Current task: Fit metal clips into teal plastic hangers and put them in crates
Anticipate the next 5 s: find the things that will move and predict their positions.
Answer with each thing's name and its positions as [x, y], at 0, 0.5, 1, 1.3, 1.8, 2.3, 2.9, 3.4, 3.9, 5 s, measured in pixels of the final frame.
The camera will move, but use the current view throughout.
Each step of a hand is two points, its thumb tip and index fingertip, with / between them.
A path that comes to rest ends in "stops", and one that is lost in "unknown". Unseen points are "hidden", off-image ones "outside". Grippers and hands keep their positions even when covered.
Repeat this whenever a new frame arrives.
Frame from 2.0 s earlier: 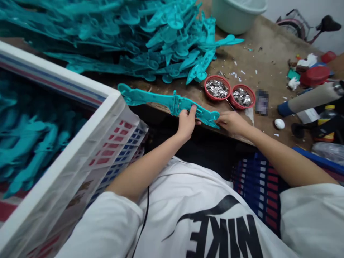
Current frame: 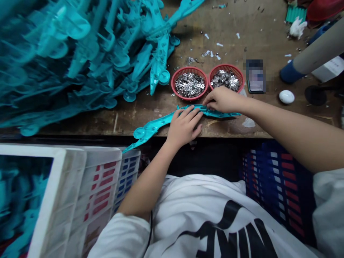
teal plastic hanger: [183, 113] [182, 114] [182, 113] [185, 113] [190, 112] [191, 113] [194, 113] [194, 113] [186, 118] [186, 116]
small metal clip: hidden hidden hidden hidden hidden hidden hidden [197, 87] [203, 110] hidden
left hand: [199, 123]/[203, 113] [197, 123]/[203, 114] [195, 118]/[200, 105] [181, 86]/[183, 86] [180, 84]/[185, 86] [181, 86]/[183, 88] [184, 82]/[188, 81] [199, 87]/[193, 85] [197, 124]/[197, 121] [194, 123]/[199, 116]
right hand: [210, 104]/[201, 106] [209, 104]/[200, 107] [208, 106]/[204, 108] [207, 107]/[204, 110] [208, 112]/[206, 113] [205, 114]/[204, 114] [205, 101]/[201, 105] [199, 89]/[190, 91] [204, 106]/[198, 111] [224, 97]/[217, 98]

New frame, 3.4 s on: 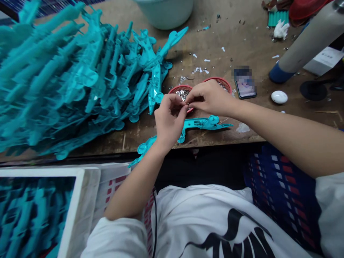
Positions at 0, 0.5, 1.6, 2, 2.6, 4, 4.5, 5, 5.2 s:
small metal clip: [185, 103] [197, 121] hidden hidden hidden hidden hidden hidden hidden
left hand: [187, 103]/[182, 101] [194, 134]/[195, 131] [191, 133]/[196, 126] [191, 133]/[196, 125] [193, 133]/[199, 126] [193, 132]/[197, 118] [192, 130]/[196, 117] [192, 130]/[198, 119] [191, 130]/[197, 119]
right hand: [187, 104]/[181, 106] [197, 118]/[193, 122] [216, 106]/[210, 107] [214, 107]/[208, 108] [209, 120]/[206, 121] [207, 122]/[206, 122] [207, 120]/[205, 120] [198, 111]/[197, 110] [195, 113]/[194, 113]

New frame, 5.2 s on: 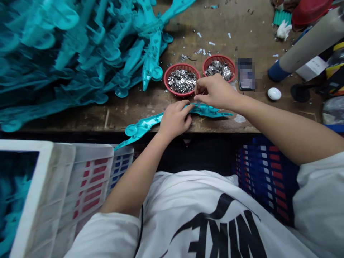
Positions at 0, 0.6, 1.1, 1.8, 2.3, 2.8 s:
teal plastic hanger: [175, 113] [177, 112] [177, 112] [177, 110] outside [253, 25]
thin metal tool: hidden [198, 91] [198, 97] [204, 94] [209, 91] [209, 91]
left hand: [188, 116]/[194, 106] [188, 116]/[193, 107] [188, 115]/[193, 108] [182, 126]/[188, 121] [189, 123]/[195, 115] [188, 126]/[193, 119]
right hand: [195, 98]/[194, 98] [203, 95]/[199, 98] [205, 108]/[204, 109] [206, 108]/[193, 99] [267, 14]/outside [256, 48]/[268, 36]

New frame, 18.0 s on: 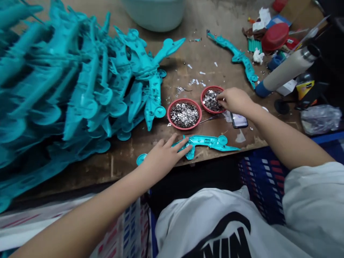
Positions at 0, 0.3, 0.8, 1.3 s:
left hand: [169, 153]/[191, 148] [168, 152]/[187, 147] [175, 156]/[189, 149] [179, 158]/[188, 150]

